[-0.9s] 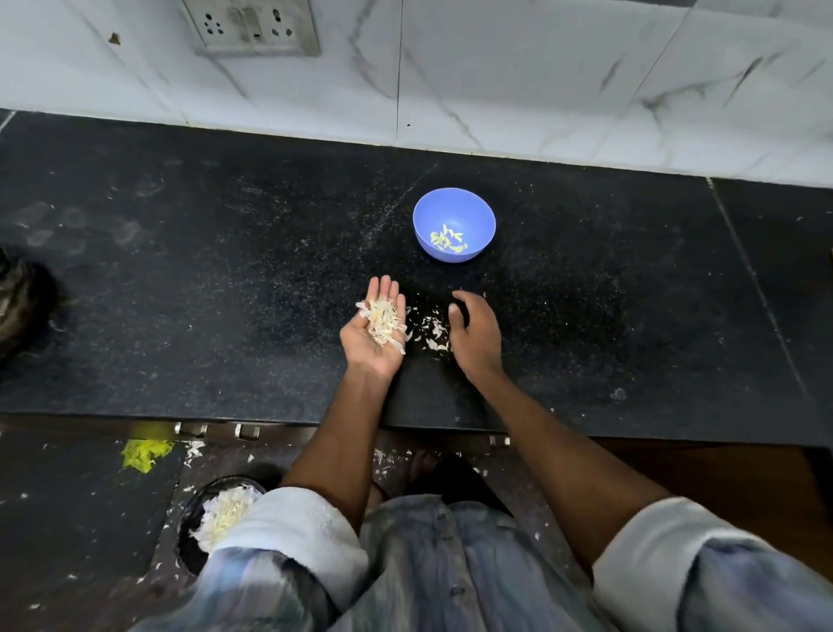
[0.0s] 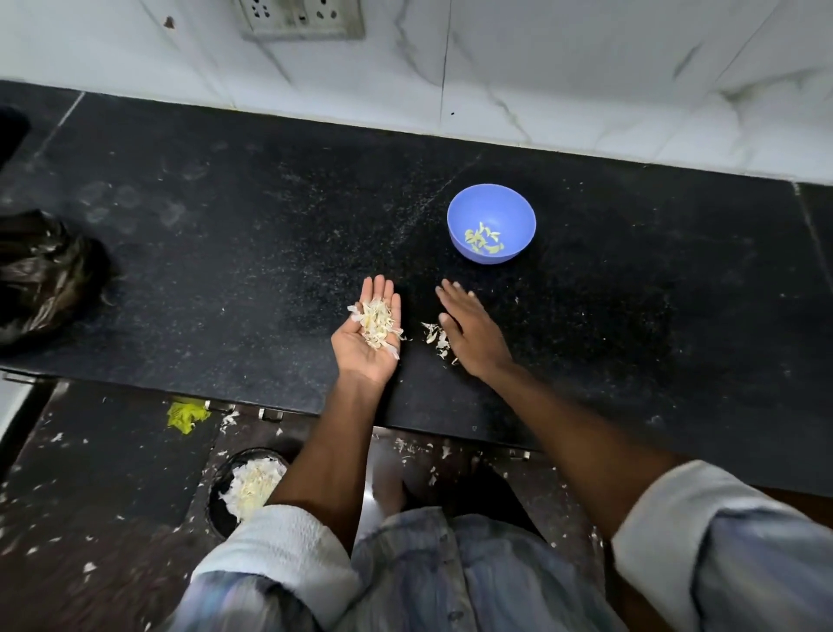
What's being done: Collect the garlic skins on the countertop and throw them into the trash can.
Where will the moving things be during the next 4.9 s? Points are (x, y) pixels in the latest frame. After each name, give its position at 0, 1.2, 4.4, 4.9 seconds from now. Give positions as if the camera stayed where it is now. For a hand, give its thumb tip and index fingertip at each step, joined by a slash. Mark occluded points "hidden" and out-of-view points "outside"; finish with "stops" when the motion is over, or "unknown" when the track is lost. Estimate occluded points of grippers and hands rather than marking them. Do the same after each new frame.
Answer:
handful of garlic skins: (376, 323) (394, 479) hidden hidden
small pile of garlic skin scraps: (437, 339) (419, 404) hidden hidden
left hand: (371, 312)/(376, 284) (378, 477)/(360, 455) unknown
right hand: (443, 315)/(438, 290) (397, 384)/(374, 376) (263, 512)/(248, 524) (173, 507)/(171, 519)

